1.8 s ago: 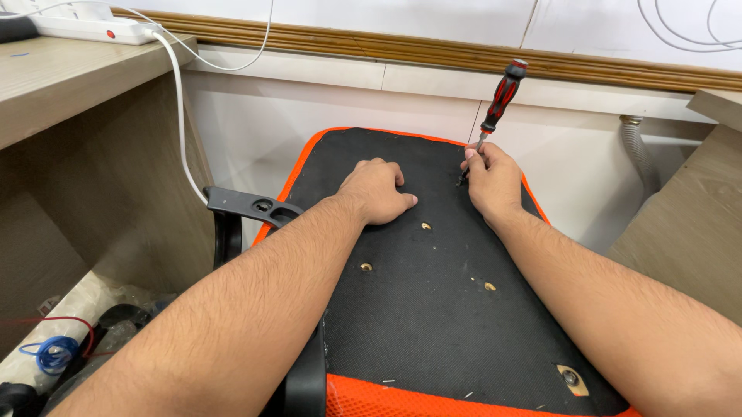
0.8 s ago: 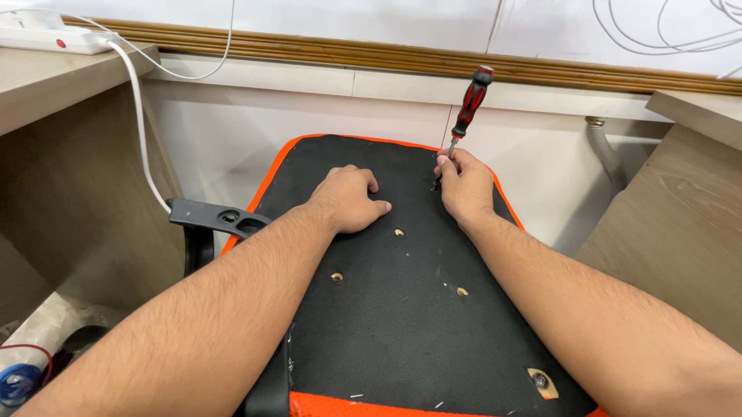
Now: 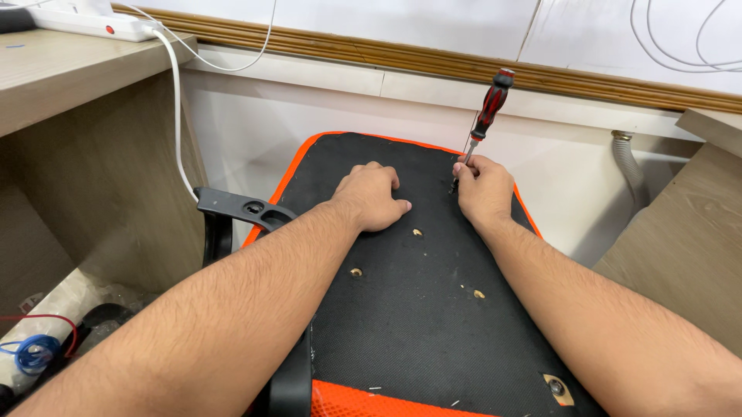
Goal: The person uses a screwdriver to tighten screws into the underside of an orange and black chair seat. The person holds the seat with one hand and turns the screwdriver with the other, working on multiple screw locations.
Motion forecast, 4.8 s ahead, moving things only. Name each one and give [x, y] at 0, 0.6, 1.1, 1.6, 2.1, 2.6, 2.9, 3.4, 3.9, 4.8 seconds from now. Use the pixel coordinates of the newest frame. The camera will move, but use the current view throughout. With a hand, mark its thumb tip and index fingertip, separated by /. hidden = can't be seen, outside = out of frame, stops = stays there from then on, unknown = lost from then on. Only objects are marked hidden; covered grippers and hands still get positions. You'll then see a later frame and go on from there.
red and black screwdriver: [481, 127] [472, 133] [482, 130] [492, 137] [490, 134] [486, 133] [487, 135] [489, 138] [483, 136] [493, 139]
left hand: [407, 208]/[393, 186] [447, 220]/[430, 182] [451, 228]/[432, 198] [439, 231]/[423, 203] [440, 231]/[424, 203] [440, 231]/[424, 204] [440, 230]/[424, 203] [434, 226]/[419, 197] [424, 217]/[406, 191] [425, 218]/[407, 193]

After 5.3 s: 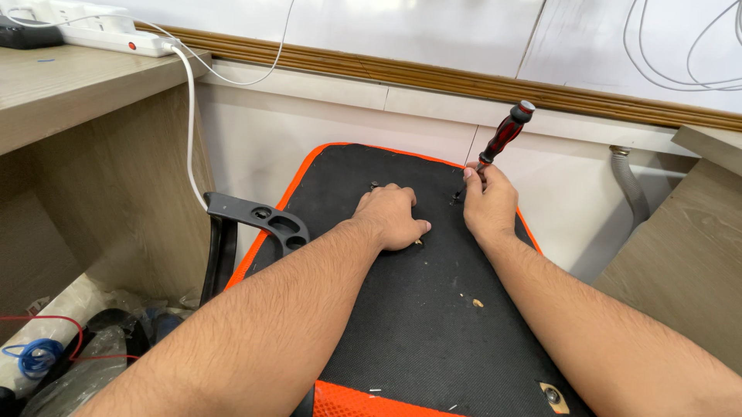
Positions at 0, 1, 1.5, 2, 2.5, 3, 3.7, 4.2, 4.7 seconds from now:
red and black screwdriver: [490, 151] [498, 154] [450, 159] [445, 161] [444, 174] [464, 185] [459, 180] [460, 180] [458, 171]
left hand: [427, 228]/[410, 204] [436, 206]/[428, 188] [444, 172]/[437, 161] [438, 174]/[430, 164] [434, 187]/[427, 172] [412, 191]/[412, 192] [411, 194]/[408, 196] [405, 197]/[402, 196] [401, 202]/[402, 200]
right hand: [469, 172]/[469, 173] [468, 166]/[457, 181] [428, 187]/[412, 194] [428, 191]/[422, 198] [455, 171]/[449, 170] [492, 165]/[475, 184] [471, 165]/[463, 177] [471, 165]/[465, 178] [456, 167]/[455, 171]

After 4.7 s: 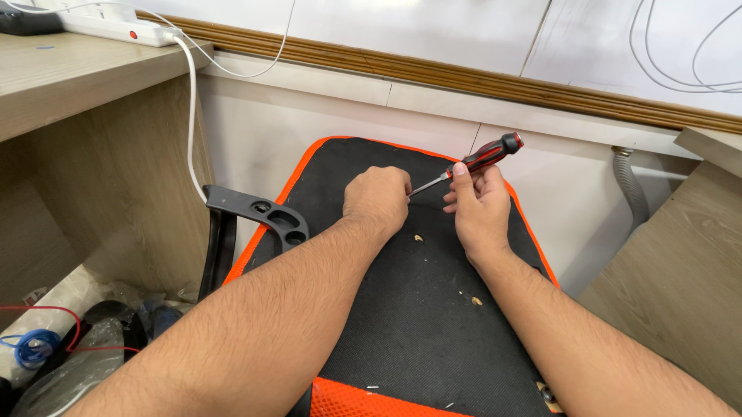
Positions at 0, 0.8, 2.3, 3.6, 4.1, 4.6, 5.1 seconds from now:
red and black screwdriver: [461, 168] [466, 164] [469, 171] [476, 179] stops
left hand: [404, 198]/[404, 196] [432, 200]/[430, 201] [436, 194]/[434, 198] [425, 217]/[427, 210] stops
right hand: [460, 165]/[459, 169] [452, 169]/[468, 143] [451, 168]/[469, 148] [463, 166]/[478, 151] [462, 166]/[472, 153] [461, 166]/[467, 156] [462, 165]/[467, 158]

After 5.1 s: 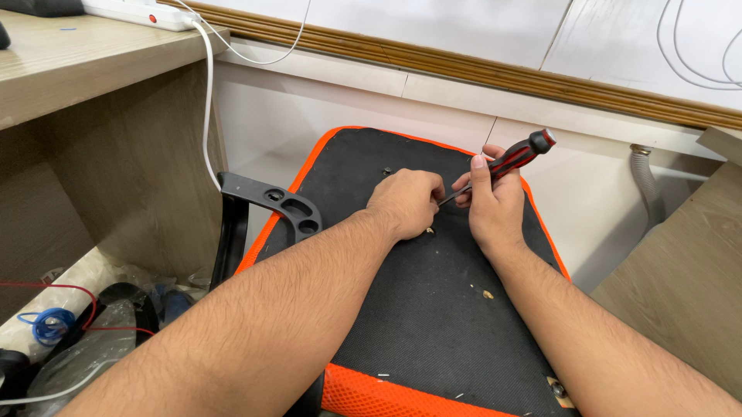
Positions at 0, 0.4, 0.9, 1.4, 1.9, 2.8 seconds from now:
red and black screwdriver: [490, 173] [491, 172] [496, 173] [521, 175] [528, 182] [550, 182]
left hand: [435, 207]/[439, 200] [435, 206]/[439, 201] [435, 204]/[439, 200] [419, 159]/[417, 165] [349, 135]/[366, 148] [405, 203]/[423, 185]
right hand: [479, 157]/[484, 151] [481, 157]/[484, 149] [485, 157]/[487, 153] [519, 155]/[510, 158] [529, 163]/[517, 173] [547, 163]/[533, 168]

